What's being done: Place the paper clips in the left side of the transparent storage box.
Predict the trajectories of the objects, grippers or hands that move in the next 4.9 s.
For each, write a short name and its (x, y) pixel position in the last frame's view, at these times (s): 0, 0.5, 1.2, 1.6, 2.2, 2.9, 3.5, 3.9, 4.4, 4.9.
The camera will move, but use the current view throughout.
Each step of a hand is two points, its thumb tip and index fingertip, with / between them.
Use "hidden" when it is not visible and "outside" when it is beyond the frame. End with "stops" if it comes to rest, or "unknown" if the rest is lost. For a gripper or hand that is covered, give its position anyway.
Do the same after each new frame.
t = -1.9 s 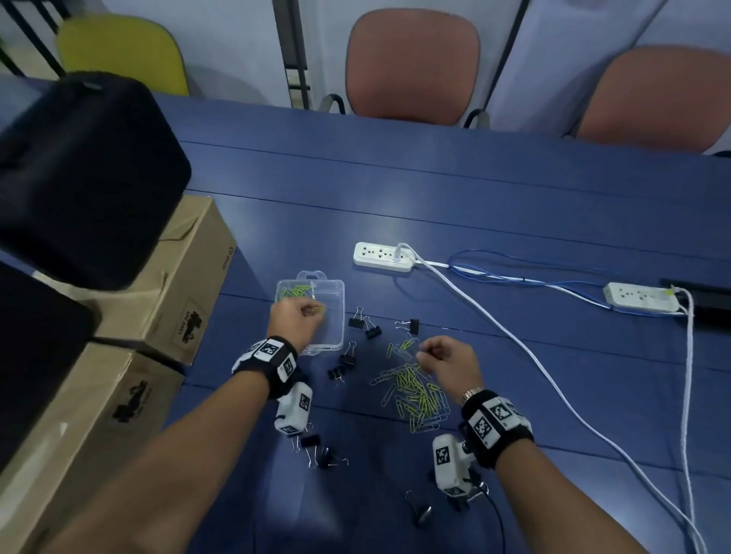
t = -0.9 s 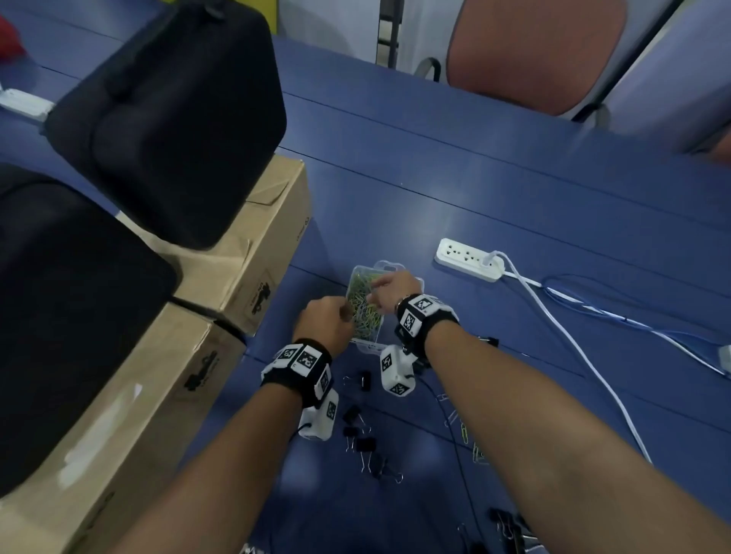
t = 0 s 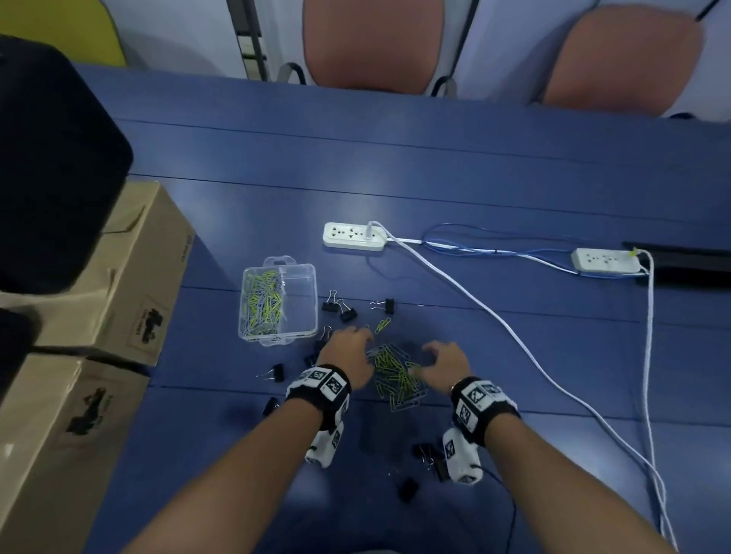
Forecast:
left hand: (370, 367)/(369, 341) (373, 379)/(380, 361) (362, 366)/(367, 368) (351, 345)/(347, 343) (252, 296)/(249, 297) (259, 328)/(248, 328) (361, 348)/(356, 333) (395, 358)/(390, 323) (394, 408)/(382, 344) (374, 377)/(383, 368)
right hand: (410, 371)/(422, 351) (421, 388)/(419, 375) (427, 385)/(423, 381) (429, 366)/(428, 366) (317, 310)/(317, 307) (260, 293)/(269, 289) (423, 346)/(425, 341) (427, 380)/(430, 354) (402, 410)/(415, 352) (418, 388)/(411, 380)

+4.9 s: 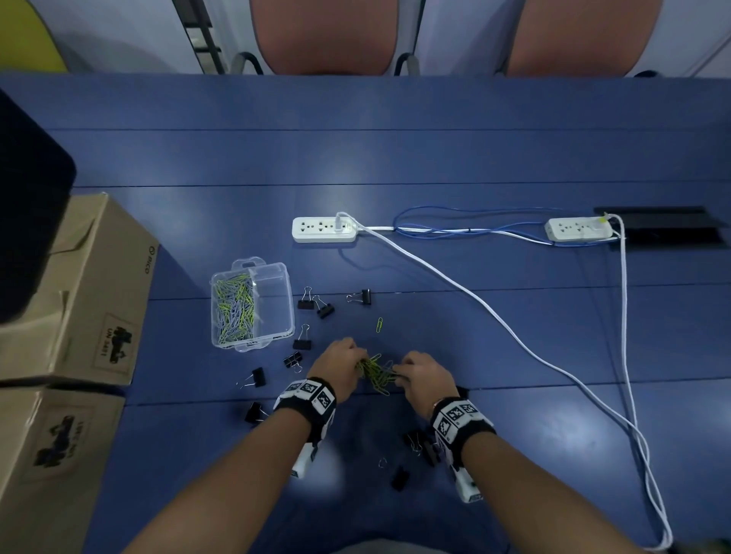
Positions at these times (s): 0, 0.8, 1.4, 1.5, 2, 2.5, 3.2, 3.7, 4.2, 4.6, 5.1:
left hand: (356, 370)/(364, 361) (342, 352)/(350, 355) (224, 308)/(230, 307) (222, 308)/(227, 308) (207, 327)/(205, 315) (232, 325)/(235, 313) (377, 406)/(368, 354) (350, 374)/(356, 364) (344, 382)/(348, 382) (345, 384)/(349, 381) (312, 351)/(314, 345)
right hand: (401, 376)/(394, 369) (411, 356)/(410, 358) (335, 331)/(336, 331) (313, 324)/(313, 323) (228, 285)/(232, 288) (301, 282)/(296, 285) (395, 361)/(374, 324) (413, 384)/(404, 365) (420, 389)/(408, 376) (420, 389)/(410, 387) (395, 359)/(395, 358)

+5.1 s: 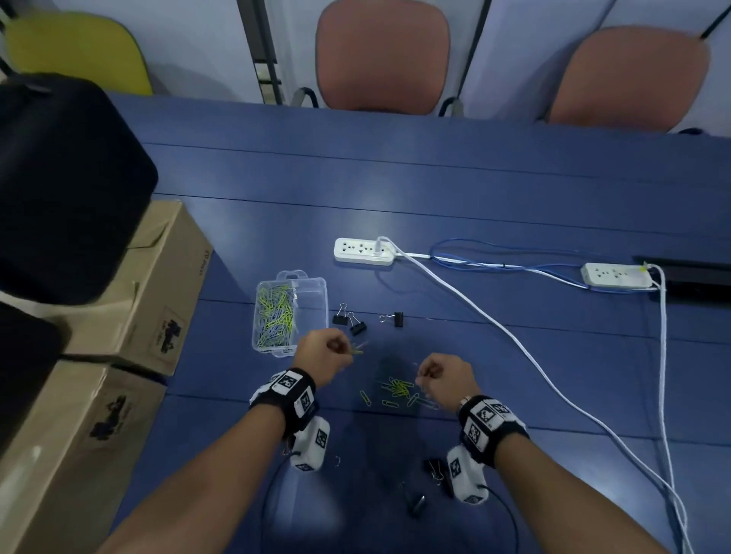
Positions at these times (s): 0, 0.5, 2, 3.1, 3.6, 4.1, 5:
green and silver paper clips: (400, 392) (400, 392) (407, 392) (379, 370) (393, 403) (389, 402) (386, 402)
left hand: (345, 364)/(348, 358) (260, 319)/(258, 321) (394, 397)/(401, 383) (371, 374)/(369, 375) (369, 394)/(371, 394) (369, 399)/(374, 401) (361, 391)/(369, 390)
right hand: (423, 383)/(423, 381) (315, 310)/(314, 306) (407, 409)/(415, 382) (412, 398)/(413, 402) (411, 412)/(412, 404) (410, 418)/(406, 420) (413, 429)/(401, 412)

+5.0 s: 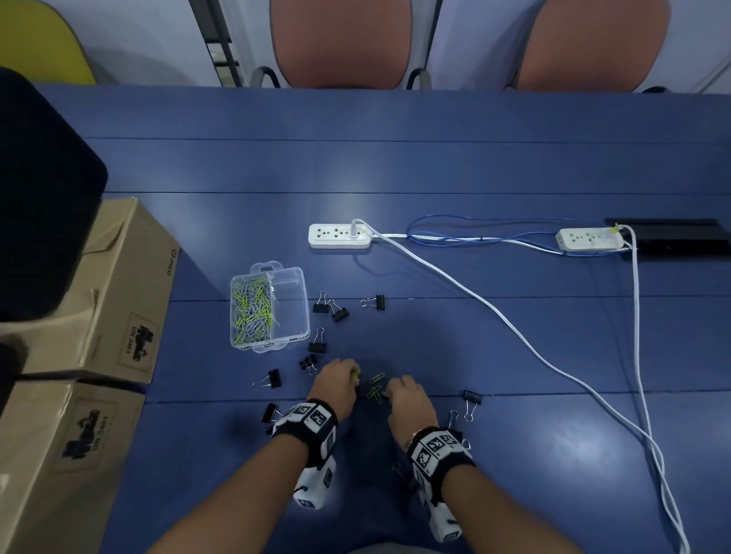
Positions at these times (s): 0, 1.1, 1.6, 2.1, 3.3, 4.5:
green and silver paper clips: (373, 386) (377, 394) (380, 390) (379, 379) hidden (331, 373)
left hand: (348, 378)/(356, 376) (367, 392)/(379, 382) (362, 390)/(371, 387) (369, 400)/(368, 390) (350, 367)/(346, 367) (341, 360)/(340, 368)
right hand: (403, 409)/(390, 394) (401, 406)/(412, 401) (408, 401)/(404, 401) (401, 408)/(406, 400) (401, 377)/(395, 375) (389, 403)/(383, 390)

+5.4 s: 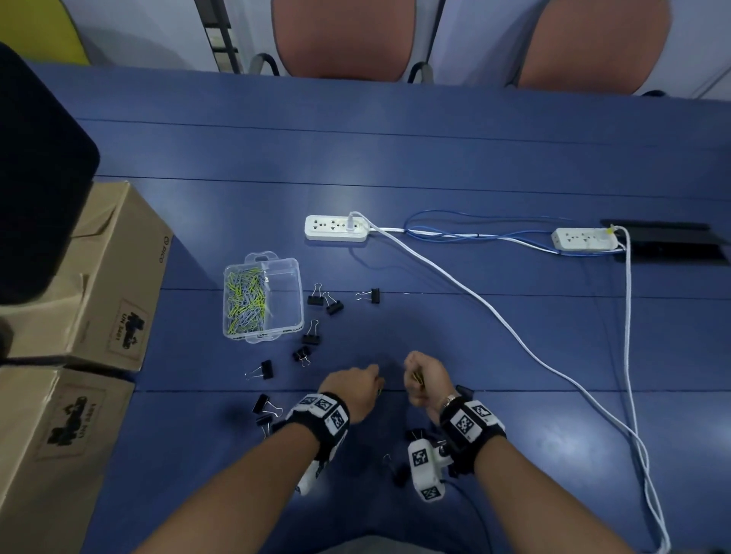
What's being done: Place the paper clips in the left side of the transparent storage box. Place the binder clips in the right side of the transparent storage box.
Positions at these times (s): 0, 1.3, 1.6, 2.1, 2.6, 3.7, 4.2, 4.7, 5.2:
green and silver paper clips: hidden hidden hidden (274, 324) (214, 293) (232, 300) stops
left hand: (382, 378)/(371, 379) (369, 360)/(360, 365) (317, 320)/(314, 321) (277, 322)/(275, 315) (217, 291)/(219, 290) (206, 267)/(213, 278) (257, 394)/(267, 359) (259, 393)/(268, 368) (268, 380)/(275, 373)
right hand: (410, 371)/(418, 371) (422, 368)/(430, 378) (406, 338)/(419, 360) (386, 306)/(397, 322) (272, 285)/(277, 293) (239, 264)/(235, 266) (306, 312)/(310, 323) (297, 358)/(305, 332) (314, 360)/(310, 343)

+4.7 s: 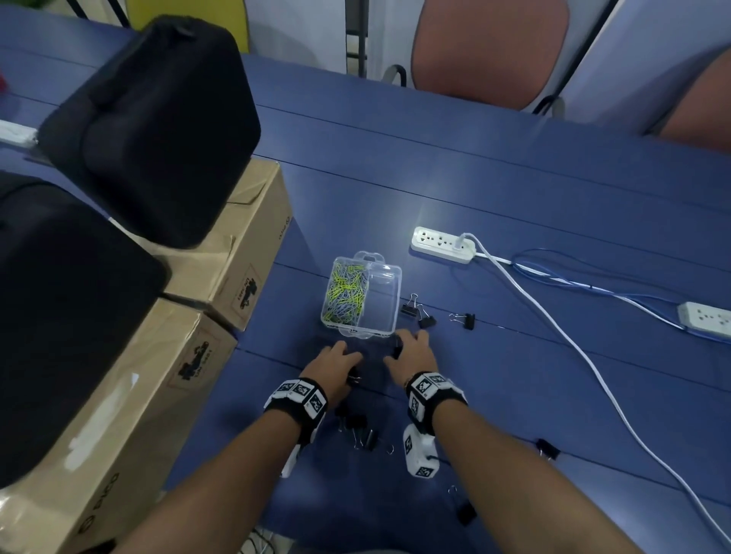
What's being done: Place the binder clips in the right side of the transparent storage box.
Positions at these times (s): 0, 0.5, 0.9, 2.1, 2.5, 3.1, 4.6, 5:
black binder clip: (409, 308) (409, 308) (409, 308) (409, 308) (408, 307) (423, 351) (384, 287) (384, 287)
black binder clip: (426, 321) (426, 321) (426, 321) (426, 321) (425, 333) (423, 351) (383, 300) (383, 300)
black binder clip: (467, 321) (467, 321) (467, 321) (467, 321) (467, 321) (467, 321) (455, 320) (495, 383)
black binder clip: (397, 350) (411, 347) (423, 344) (384, 317) stops
black binder clip: (389, 355) (391, 351) hidden (374, 304) stops
black binder clip: (355, 375) (362, 373) (383, 297) (382, 287) stops
black binder clips: (352, 419) (352, 419) (352, 419) (358, 427) (353, 421) (356, 390) (378, 307) (378, 307)
black binder clip: (369, 439) (369, 439) (369, 439) (369, 439) (369, 439) (369, 439) (369, 439) (414, 443)
left hand: (342, 383)/(354, 362) (355, 374)/(362, 370) (376, 302)/(383, 302) (338, 431)/(370, 413) (343, 419)/(357, 414) (350, 402)/(363, 384) (396, 426)/(401, 406) (397, 449)/(413, 446)
right hand: (384, 361)/(394, 338) (399, 368)/(398, 350) (412, 353)/(420, 346) (442, 311)/(438, 296) (409, 326)/(406, 295) (434, 359)/(426, 348) (457, 330)/(445, 308) (508, 394)/(488, 382)

